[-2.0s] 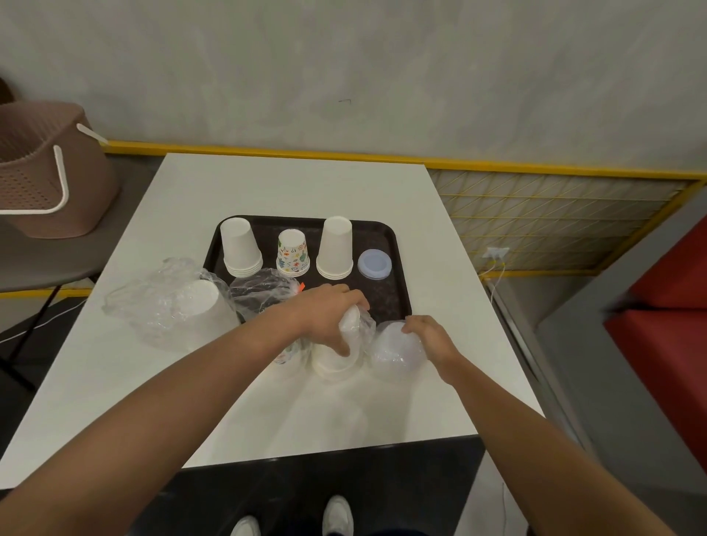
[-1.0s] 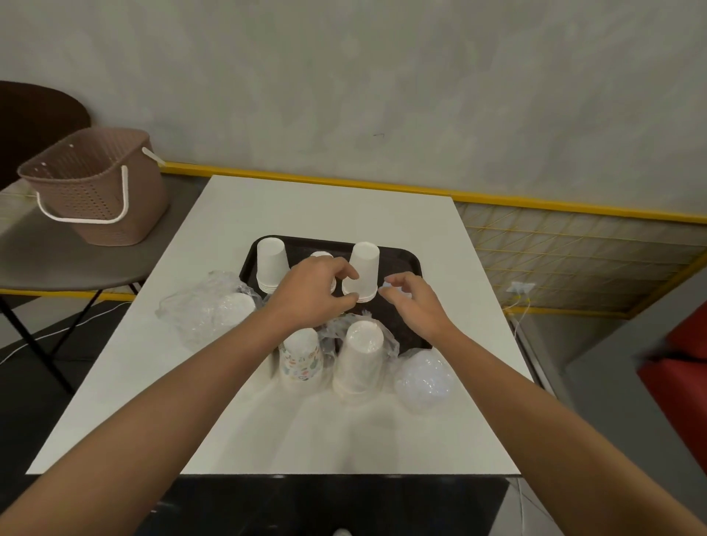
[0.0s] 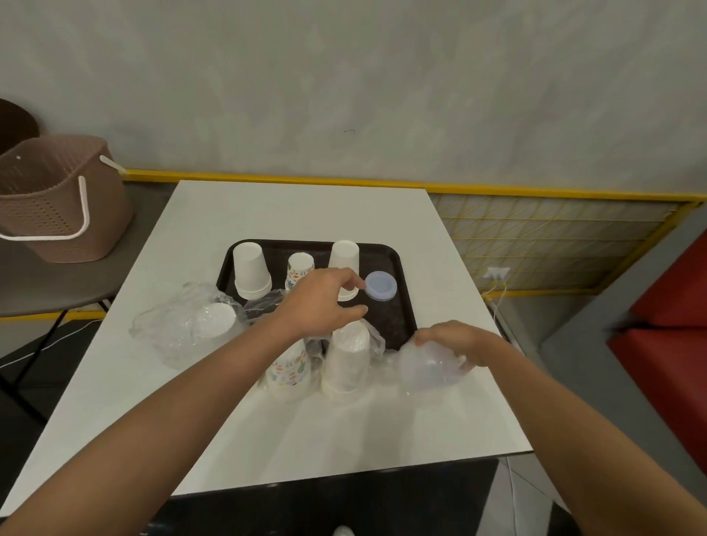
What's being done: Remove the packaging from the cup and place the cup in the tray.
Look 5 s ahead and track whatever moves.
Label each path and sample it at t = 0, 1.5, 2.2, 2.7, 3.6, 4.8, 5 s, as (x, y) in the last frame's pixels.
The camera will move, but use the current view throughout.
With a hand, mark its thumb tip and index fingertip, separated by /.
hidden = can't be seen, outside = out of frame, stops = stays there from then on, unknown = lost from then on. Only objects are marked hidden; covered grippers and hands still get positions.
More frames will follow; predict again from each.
stack of translucent plastic lids: (426, 367) (351, 224) (299, 212) (301, 217) (345, 216) (367, 224) (366, 228)
clear plastic lid sleeve: (423, 369) (370, 239) (360, 223) (363, 223) (379, 214) (371, 220) (368, 219)
left hand: (366, 305)/(364, 284) (362, 220)/(337, 226) (309, 196)/(283, 215) (306, 196)/(291, 221) (317, 216)/(319, 226) (326, 216)/(330, 223) (312, 211)/(311, 221)
right hand: (413, 342)/(421, 343) (377, 278)/(390, 261) (442, 237)/(430, 237) (425, 230)/(428, 248) (420, 213)/(400, 212) (416, 223)/(407, 236) (395, 240)/(396, 234)

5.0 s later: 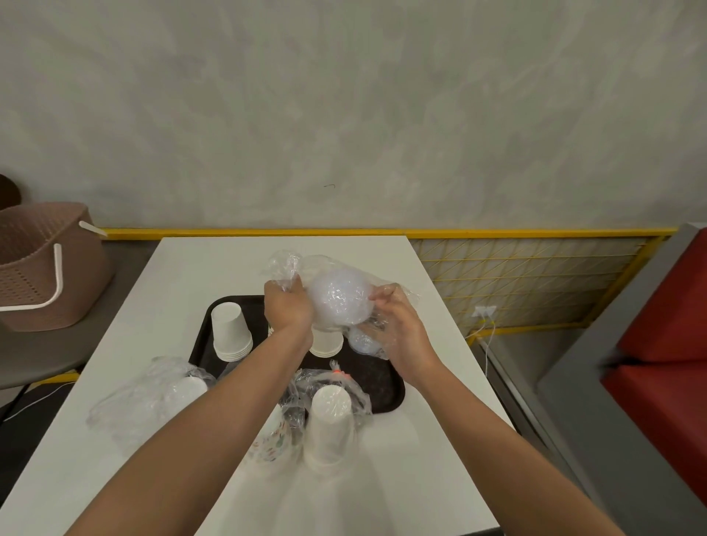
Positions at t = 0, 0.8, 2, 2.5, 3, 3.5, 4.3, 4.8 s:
stack of translucent plastic lids: (339, 296) (344, 281) (350, 302) (358, 313) (416, 304) (434, 291) (440, 328) (443, 345)
clear plastic lid sleeve: (339, 291) (346, 281) (342, 294) (326, 296) (340, 287) (378, 325) (417, 401) (415, 418)
left hand: (289, 274)/(288, 282) (332, 272)/(318, 266) (332, 277)/(323, 273) (301, 279)/(303, 285) (336, 282)/(296, 259) (360, 326)/(369, 308) (425, 421)/(422, 399) (426, 440)/(424, 429)
right hand: (371, 303)/(371, 298) (388, 317)/(369, 280) (357, 304)/(352, 298) (356, 310)/(356, 297) (413, 300)/(418, 300) (432, 289)/(443, 289) (433, 326)/(452, 321) (436, 344)/(458, 337)

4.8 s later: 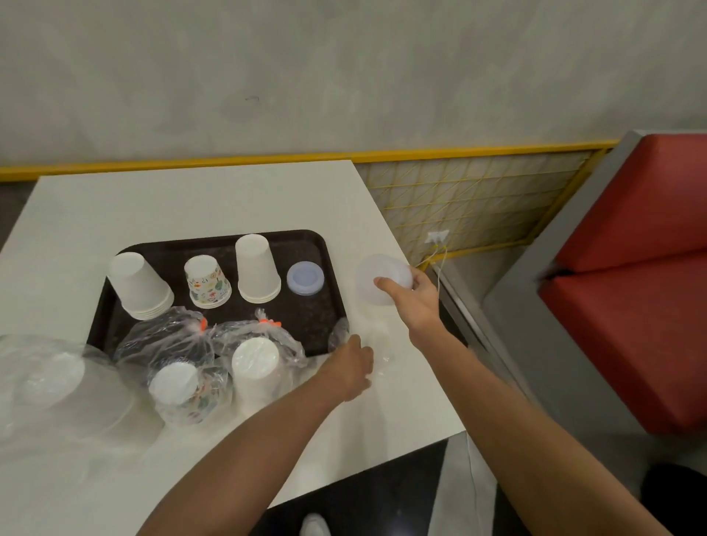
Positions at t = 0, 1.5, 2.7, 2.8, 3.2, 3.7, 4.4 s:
stack of translucent plastic lids: (384, 279) (431, 295) (414, 300) (412, 301) (416, 305) (406, 277) (369, 233)
clear plastic lid sleeve: (359, 354) (432, 486) (400, 377) (399, 378) (397, 379) (383, 373) (376, 375)
left hand: (370, 374)/(369, 363) (410, 407)/(408, 394) (355, 385)/(344, 353) (353, 380)/(361, 352) (337, 388)/(374, 368) (362, 348)/(362, 323) (336, 204)/(340, 242)
right hand: (376, 278)/(400, 268) (420, 298)/(450, 278) (402, 302)/(434, 283) (401, 305)/(432, 284) (404, 309)/(434, 288) (394, 289)/(425, 261) (355, 248)/(385, 213)

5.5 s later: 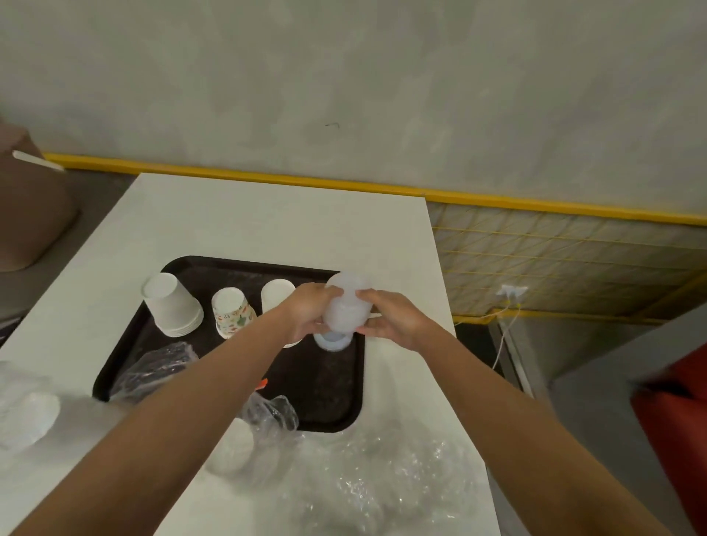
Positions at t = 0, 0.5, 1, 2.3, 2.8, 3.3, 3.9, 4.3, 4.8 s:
stack of translucent plastic lids: (346, 303) (339, 312) (332, 321) (323, 334) stops
tall stack of white paper cups: (237, 451) (237, 451) (237, 451) (237, 451) (237, 451) (237, 451) (238, 464) (243, 435) (239, 410)
clear cup bag with orange tape: (263, 429) (263, 429) (263, 429) (263, 429) (263, 429) (263, 429) (256, 449) (256, 416) (255, 388)
left hand: (342, 292)/(345, 293) (334, 316)/(323, 318) (327, 323)/(318, 323) (307, 319)/(303, 322) (255, 354)/(256, 333) (230, 458)/(230, 377) (238, 490)/(251, 414) (239, 458)/(240, 384) (235, 420)/(224, 350)
right hand: (354, 294)/(350, 296) (339, 300)/(344, 299) (331, 306)/(339, 311) (330, 287)/(338, 280) (290, 319)/(296, 309) (263, 412)/(283, 376) (225, 505)/(258, 423) (213, 480)/(264, 398) (207, 480)/(259, 397)

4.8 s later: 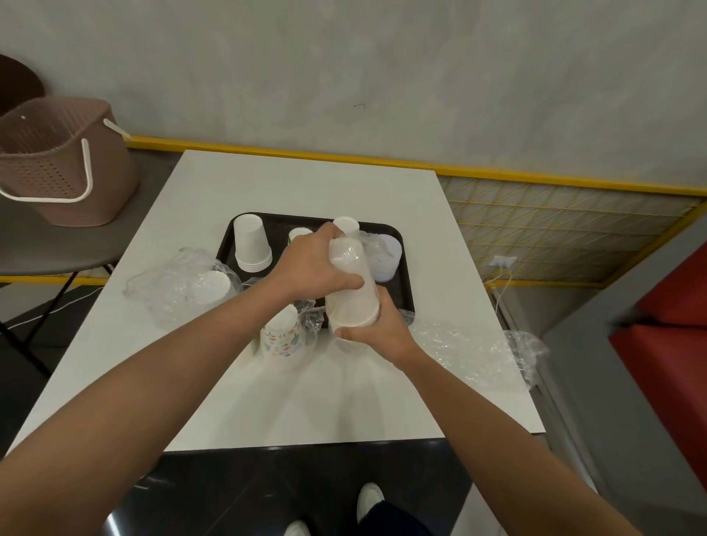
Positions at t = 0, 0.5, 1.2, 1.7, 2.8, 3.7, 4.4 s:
tall stack of white paper cups: (351, 286) (358, 267) (371, 273) (368, 285) (326, 227) (302, 224) (312, 223)
clear cup bag with orange tape: (360, 272) (362, 251) (362, 257) (361, 263) (355, 260) (350, 240) (358, 243)
left hand: (364, 277)/(344, 238) (377, 230)/(346, 213) (352, 243)/(340, 197) (371, 243)/(361, 240) (353, 235)/(345, 237) (326, 205)/(326, 212) (355, 237)/(345, 225)
right hand: (334, 335)/(356, 287) (343, 311)/(356, 273) (356, 317)/(383, 283) (353, 317)/(383, 281) (345, 276)/(376, 236) (401, 252)/(394, 249) (375, 225)/(365, 227)

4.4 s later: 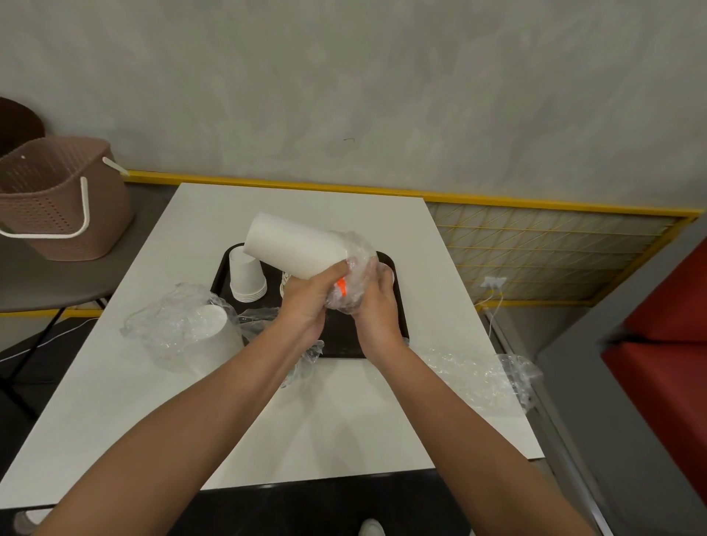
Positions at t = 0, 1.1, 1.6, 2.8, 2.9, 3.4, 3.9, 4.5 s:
tall stack of white paper cups: (306, 255) (299, 270) (288, 258) (319, 274) (318, 272) (315, 268) (320, 255) (318, 211)
clear cup bag with orange tape: (351, 274) (348, 301) (355, 315) (335, 371) (338, 374) (343, 388) stops
left hand: (348, 269)/(339, 257) (324, 253)/(335, 266) (327, 252)/(325, 263) (350, 287)/(331, 273) (349, 285)/(331, 271) (346, 281)/(328, 266) (348, 269)/(327, 253) (346, 224)/(309, 211)
right hand: (367, 257)/(357, 259) (353, 279)/(376, 275) (365, 297)/(386, 311) (345, 366)/(345, 355) (352, 355)/(348, 346) (348, 378)/(349, 356) (355, 305)/(362, 286) (360, 231)/(360, 217)

